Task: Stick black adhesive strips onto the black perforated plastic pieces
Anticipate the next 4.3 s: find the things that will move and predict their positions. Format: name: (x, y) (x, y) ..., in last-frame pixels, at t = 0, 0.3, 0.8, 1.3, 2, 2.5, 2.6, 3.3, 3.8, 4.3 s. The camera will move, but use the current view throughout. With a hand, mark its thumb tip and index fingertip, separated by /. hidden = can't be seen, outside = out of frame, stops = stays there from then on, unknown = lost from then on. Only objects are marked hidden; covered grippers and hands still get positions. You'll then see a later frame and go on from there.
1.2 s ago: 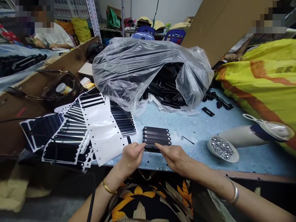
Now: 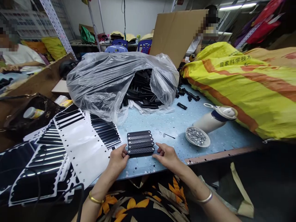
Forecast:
white sticker backing sheet: (81, 145) (81, 145) (81, 145) (83, 149) (97, 202) (108, 199) (109, 206) (113, 200) (83, 162) (88, 165)
black adhesive strip: (71, 123) (71, 123) (71, 123) (71, 123) (103, 180) (108, 176) (111, 179) (111, 174) (154, 146) (148, 158)
black adhesive strip: (69, 119) (69, 119) (69, 119) (69, 119) (98, 170) hidden hidden hidden (79, 118) (84, 125)
black adhesive strip: (68, 115) (68, 115) (68, 115) (68, 115) (95, 161) hidden hidden hidden (78, 115) (84, 121)
left hand: (126, 156)/(129, 145) (127, 155)/(132, 146) (79, 152)/(79, 145) (72, 128)/(68, 128) (81, 206)/(89, 190) (99, 190)/(98, 198) (104, 190)/(103, 199) (116, 186)/(117, 189) (63, 128)/(61, 130) (95, 139)/(94, 139)
right hand: (154, 154)/(152, 146) (153, 152)/(150, 146) (136, 161)/(134, 161) (103, 156)/(96, 150) (113, 168)/(112, 158) (123, 178)/(123, 175) (117, 190)/(117, 181) (116, 177)/(113, 177) (170, 151)/(166, 146) (159, 158)/(158, 153)

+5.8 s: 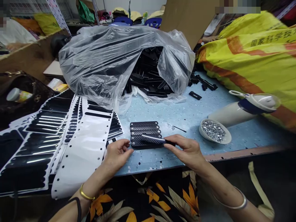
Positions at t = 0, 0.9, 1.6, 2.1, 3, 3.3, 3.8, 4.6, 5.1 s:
black adhesive strip: (156, 140) (147, 149) (146, 149) (145, 149) (148, 151) (148, 151) (149, 151) (150, 151) (151, 152)
black perforated plastic piece: (147, 146) (147, 152) (146, 153) (146, 153) (148, 154) (147, 154) (148, 154) (150, 155) (151, 156)
left hand: (132, 149)/(132, 143) (134, 152)/(134, 145) (134, 151)/(134, 146) (134, 151)/(134, 146) (136, 148)/(135, 148) (136, 149)/(135, 148) (136, 149)/(134, 149) (136, 150)/(134, 149) (129, 148)/(130, 145)
right hand: (166, 143)/(163, 141) (159, 151)/(155, 150) (158, 152)/(153, 149) (157, 151)/(153, 151) (157, 152)/(154, 149) (158, 152)/(154, 149) (158, 155)/(154, 150) (173, 148)/(170, 147) (168, 144)/(164, 147)

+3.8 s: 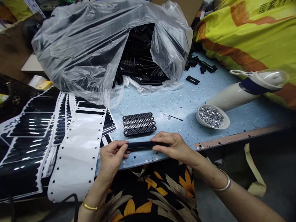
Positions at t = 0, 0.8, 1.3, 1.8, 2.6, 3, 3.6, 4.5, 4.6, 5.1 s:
white sticker backing sheet: (80, 151) (80, 151) (80, 151) (98, 151) (83, 192) (90, 195) (86, 173) (78, 151) stops
black adhesive strip: (90, 112) (90, 112) (90, 112) (90, 112) (68, 146) (87, 146) (149, 139) (143, 133) (143, 134) (141, 133)
black adhesive strip: (92, 106) (92, 106) (92, 106) (92, 106) hidden hidden (85, 125) (83, 121) stops
left hand: (129, 144)/(128, 144) (129, 144)/(128, 144) (121, 144)/(123, 140) (85, 120)/(83, 113) (71, 161)/(75, 165) (77, 163)/(83, 158) (84, 137)/(84, 130) (129, 134)/(126, 139) stops
right hand: (153, 147)/(149, 142) (168, 139)/(165, 138) (163, 135)/(160, 138) (104, 150)/(97, 148) (73, 155)/(70, 153) (83, 144)/(92, 151) (176, 152)/(169, 142) (162, 133)/(157, 128) (163, 129)/(160, 126) (155, 133)/(149, 133)

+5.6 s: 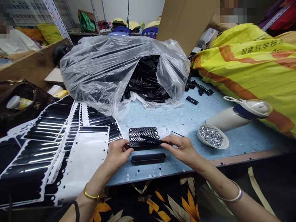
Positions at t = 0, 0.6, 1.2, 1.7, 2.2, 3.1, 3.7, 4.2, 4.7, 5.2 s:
black adhesive strip: (154, 140) (147, 146) (144, 145) stops
right hand: (162, 142)/(160, 143) (160, 146)/(155, 146) (155, 147)/(151, 146) stops

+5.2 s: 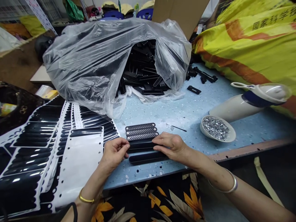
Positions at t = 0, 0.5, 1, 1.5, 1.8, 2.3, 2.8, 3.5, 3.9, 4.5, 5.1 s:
white sticker backing sheet: (81, 163) (81, 163) (81, 163) (85, 168) (100, 177) (93, 174) (102, 196) (106, 201) (105, 182) (89, 153) (80, 134)
black adhesive strip: (86, 131) (86, 131) (86, 131) (86, 134) (93, 145) (84, 163) (99, 165) (89, 199) (111, 157) (142, 150) (144, 150)
left hand: (130, 145)/(130, 147) (131, 145)/(130, 147) (132, 146)/(131, 147) (81, 143)/(73, 131) (91, 151)/(86, 147) (64, 177)/(67, 170) (73, 180)/(75, 185) (85, 192)/(84, 206) (65, 170)/(68, 174) unknown
right hand: (153, 146)/(149, 144) (155, 145)/(150, 143) (156, 140)/(158, 142) (146, 149)/(142, 151) (92, 198)/(94, 180) (95, 198)/(83, 205) (92, 187)/(95, 188) (85, 193)/(94, 198) (111, 162)/(117, 159) (156, 158)/(154, 147) (165, 161)/(161, 150)

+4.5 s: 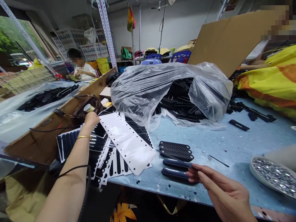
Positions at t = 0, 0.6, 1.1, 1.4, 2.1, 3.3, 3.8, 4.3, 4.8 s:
white sticker backing sheet: (129, 154) (123, 137) stops
black adhesive strip: (179, 165) (184, 165) (187, 159) (183, 156) (191, 154) (177, 158) stops
black perforated plastic piece: (176, 155) (176, 155) (176, 155) (173, 156) (173, 158) (176, 165) stops
right hand: (197, 173)/(194, 165) (207, 178)/(201, 170) (202, 165)/(196, 160) (205, 163)/(200, 162) (201, 160)/(196, 158) (191, 162)/(185, 160) stops

